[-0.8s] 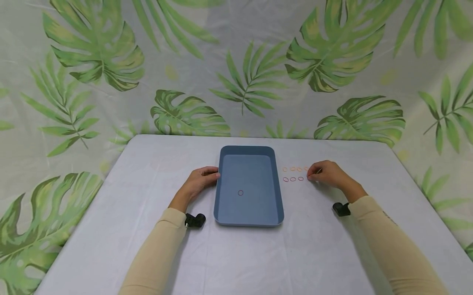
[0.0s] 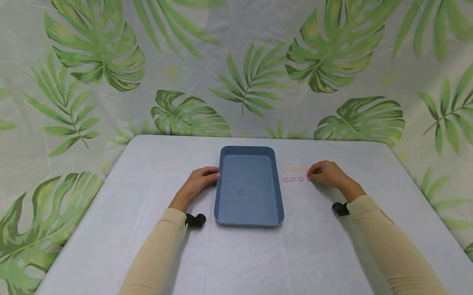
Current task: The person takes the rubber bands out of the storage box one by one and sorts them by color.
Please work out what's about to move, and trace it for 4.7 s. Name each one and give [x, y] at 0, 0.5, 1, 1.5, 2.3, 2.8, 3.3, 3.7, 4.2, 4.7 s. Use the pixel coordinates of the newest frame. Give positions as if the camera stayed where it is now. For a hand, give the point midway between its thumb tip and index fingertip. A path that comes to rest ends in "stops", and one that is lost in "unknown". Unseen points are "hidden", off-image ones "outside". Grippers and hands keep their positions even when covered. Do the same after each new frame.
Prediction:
red rubber band: [241, 193] [241, 193] [241, 193] [241, 193] [241, 193] [241, 193] [241, 192] [243, 188] [247, 174] [270, 174]
right hand: [311, 177] [306, 170] [274, 170] [252, 177] [244, 188] [243, 192] [246, 192] [246, 187] [249, 172] [272, 171]

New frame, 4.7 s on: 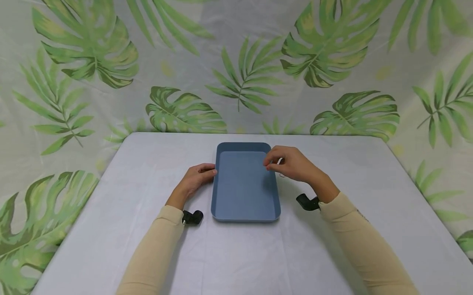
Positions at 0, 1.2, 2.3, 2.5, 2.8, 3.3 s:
red rubber band: [267, 170] [317, 172] [313, 174] stops
right hand: [268, 167] [319, 169] [314, 172] [314, 172] [315, 172] [310, 163]

